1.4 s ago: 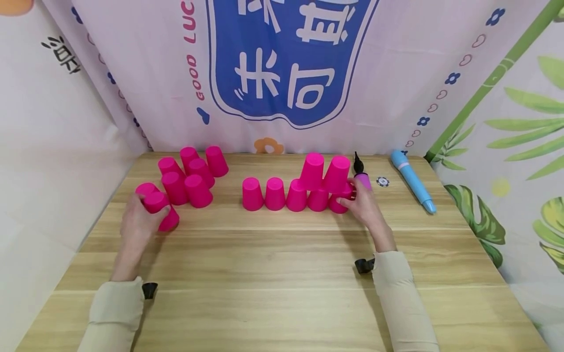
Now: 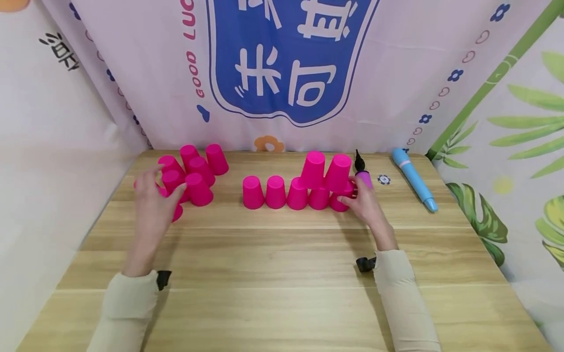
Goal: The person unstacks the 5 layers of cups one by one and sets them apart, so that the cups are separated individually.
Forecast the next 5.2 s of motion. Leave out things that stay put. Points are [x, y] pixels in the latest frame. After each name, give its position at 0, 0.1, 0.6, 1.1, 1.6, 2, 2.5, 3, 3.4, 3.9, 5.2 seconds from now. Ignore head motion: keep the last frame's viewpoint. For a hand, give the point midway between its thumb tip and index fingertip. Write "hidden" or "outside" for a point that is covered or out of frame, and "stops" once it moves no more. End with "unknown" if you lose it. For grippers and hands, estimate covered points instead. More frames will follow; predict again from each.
pink plastic cup: [313, 170] [313, 170] [313, 170] [314, 165] [301, 164] [244, 164] [190, 191] [186, 201] [187, 203] [185, 205] [183, 207]
left hand: [167, 176] [192, 171] [293, 158] [307, 161] [294, 160] [237, 159] [180, 187] [176, 195] [176, 197] [174, 199] [330, 161]

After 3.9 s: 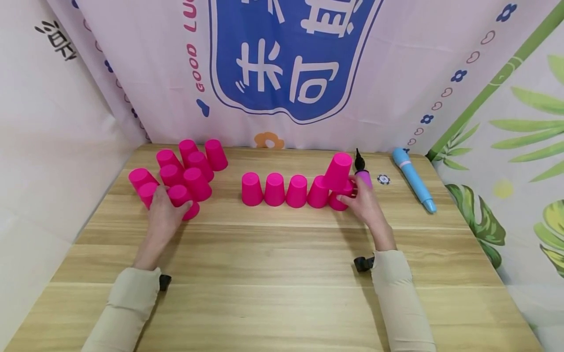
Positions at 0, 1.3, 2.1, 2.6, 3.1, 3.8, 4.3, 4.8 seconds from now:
pink plastic cup: [338, 171] [338, 171] [340, 169] [311, 163] [240, 169] [152, 215] [156, 211] [155, 209]
left hand: [173, 195] [331, 159] [333, 164] [306, 160] [233, 164] [141, 206] stops

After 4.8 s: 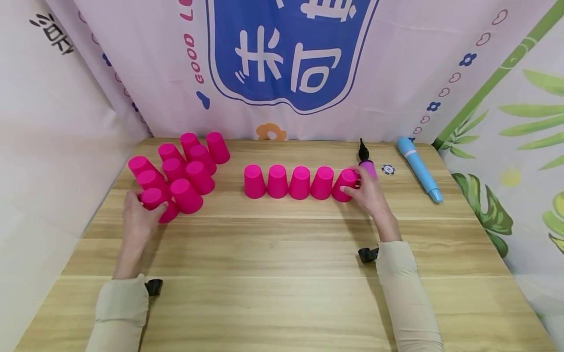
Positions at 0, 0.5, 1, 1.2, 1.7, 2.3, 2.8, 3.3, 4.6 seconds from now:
pink plastic cup: [255, 182] [255, 182] [255, 182] [254, 182] [246, 180] [214, 190] [211, 192] [205, 195] [205, 195]
left hand: [146, 197] [181, 178] [245, 172] [248, 172] [239, 172] [206, 181] [202, 185] [206, 177] [267, 175]

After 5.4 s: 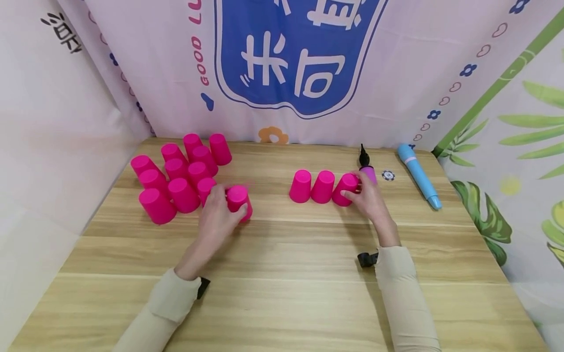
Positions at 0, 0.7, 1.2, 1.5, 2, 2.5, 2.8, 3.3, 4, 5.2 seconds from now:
pink plastic cup: [239, 202] [196, 212] [193, 212] [191, 212] [184, 211] stops
pink plastic cup: [300, 186] [300, 186] [300, 186] [300, 186] [300, 186] [300, 186] [300, 186] [302, 186] [273, 196] [230, 176]
left hand: [230, 197] [186, 206] [183, 205] [179, 206] [216, 194] [282, 182] [294, 178] [296, 180] [266, 190] [221, 166]

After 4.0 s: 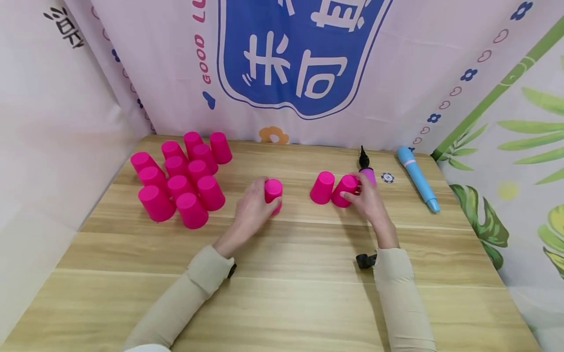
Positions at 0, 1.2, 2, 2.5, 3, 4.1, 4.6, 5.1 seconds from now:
pink plastic cup: [273, 196] [230, 175] stops
pink plastic cup: [323, 188] [323, 188] [323, 188] [323, 188] [324, 187] [279, 196] [243, 202] [220, 210]
left hand: [266, 190] [222, 165] [238, 155] [304, 173] [317, 182] [273, 191] [235, 197] [211, 205]

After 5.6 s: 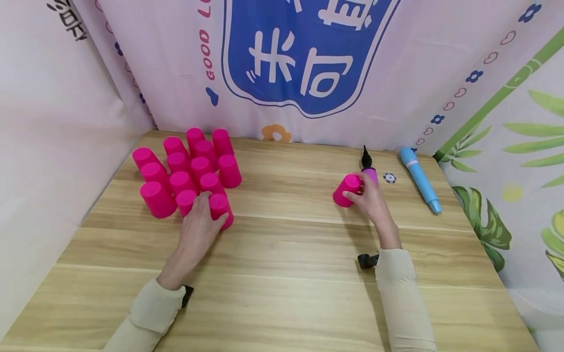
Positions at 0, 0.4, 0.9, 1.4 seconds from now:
pink plastic cup: [346, 191] [347, 191] [314, 181] [255, 189]
right hand: [342, 184] [341, 183] [308, 175] [246, 182]

